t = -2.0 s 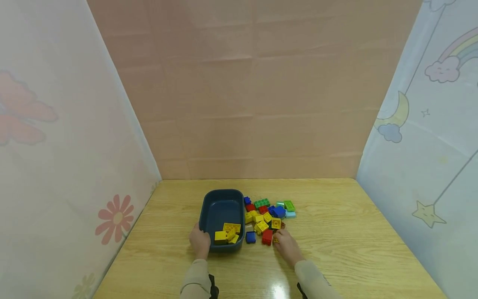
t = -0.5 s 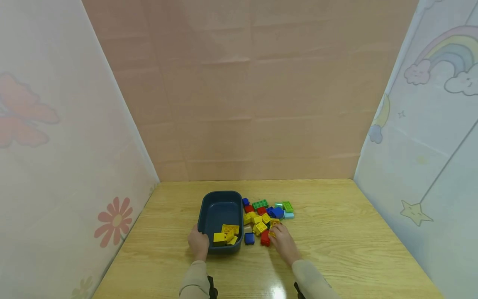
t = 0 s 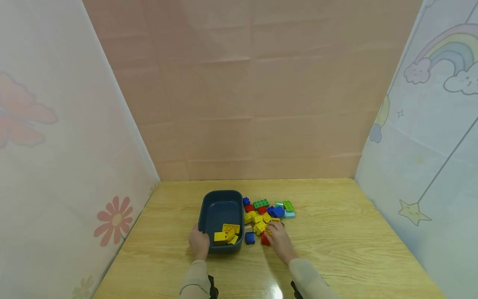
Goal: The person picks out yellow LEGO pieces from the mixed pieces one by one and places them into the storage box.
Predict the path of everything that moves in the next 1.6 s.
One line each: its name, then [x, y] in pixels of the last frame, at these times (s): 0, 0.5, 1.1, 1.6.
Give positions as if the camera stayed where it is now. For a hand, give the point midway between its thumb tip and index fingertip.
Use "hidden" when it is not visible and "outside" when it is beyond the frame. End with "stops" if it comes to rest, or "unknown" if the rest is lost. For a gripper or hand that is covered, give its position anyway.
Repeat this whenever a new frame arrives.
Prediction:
small yellow LEGO piece: [269, 232] [263, 229] [252, 227] [245, 229]
right hand: [269, 236] [263, 234] [252, 232] [244, 233]

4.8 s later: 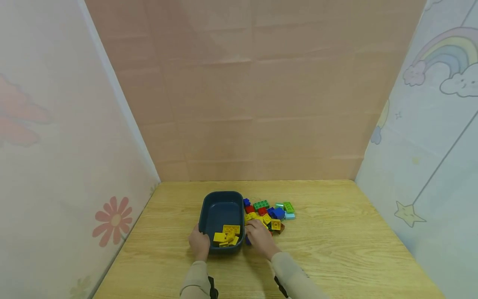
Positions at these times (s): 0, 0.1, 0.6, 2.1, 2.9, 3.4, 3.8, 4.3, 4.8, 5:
square yellow LEGO brick: [276, 225] [276, 225] [276, 225] hidden hidden hidden [274, 225] [270, 222] [262, 219] [256, 219]
right hand: [249, 233] [251, 233] [262, 230] [274, 228] [277, 230] [277, 231] [278, 230] [272, 225] [264, 222] [260, 221]

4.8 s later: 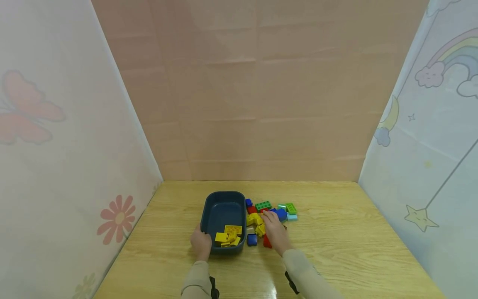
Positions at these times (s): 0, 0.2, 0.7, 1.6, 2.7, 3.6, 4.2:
square yellow LEGO brick: [264, 219] [259, 220] [248, 220] [237, 223] [228, 231] [228, 236] [228, 236]
right hand: [267, 223] [263, 221] [253, 222] [241, 228] [233, 238] [239, 237] [264, 222]

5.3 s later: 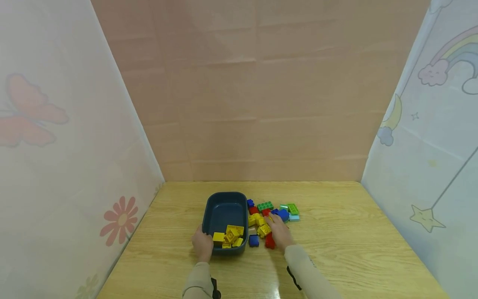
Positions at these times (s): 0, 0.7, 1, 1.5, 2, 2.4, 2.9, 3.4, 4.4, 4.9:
flat yellow LEGO piece: hidden hidden hidden hidden [271, 224] [271, 225] [267, 218] [261, 220] [249, 217] [242, 219]
right hand: [274, 226] [274, 228] [273, 229] [273, 230] [273, 231] [276, 226] [270, 222] [265, 222] [252, 223] [243, 226]

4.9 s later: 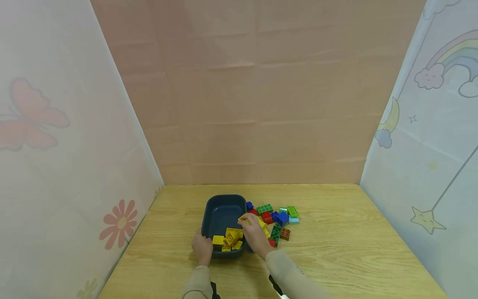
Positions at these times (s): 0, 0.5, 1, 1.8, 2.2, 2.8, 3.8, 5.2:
flat yellow LEGO piece: [242, 222] [236, 223] [230, 228] [226, 240] [226, 244] [227, 246] stops
right hand: [243, 229] [238, 232] [232, 237] [227, 248] [227, 251] [230, 256] [254, 230] [262, 235]

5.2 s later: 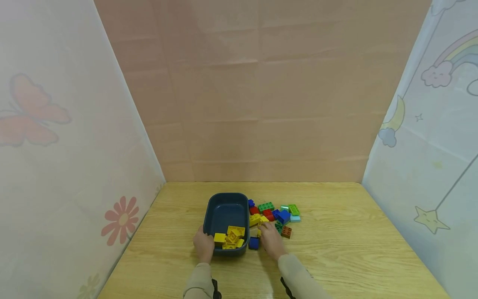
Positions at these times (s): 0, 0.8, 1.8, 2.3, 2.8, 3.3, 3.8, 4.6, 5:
yellow studded LEGO brick: [263, 229] [248, 229] [239, 235] [237, 237] [238, 238] [238, 238] [243, 241] stops
right hand: [264, 233] [248, 229] [238, 241] [236, 244] [237, 245] [237, 243] [247, 233] [259, 233] [260, 235]

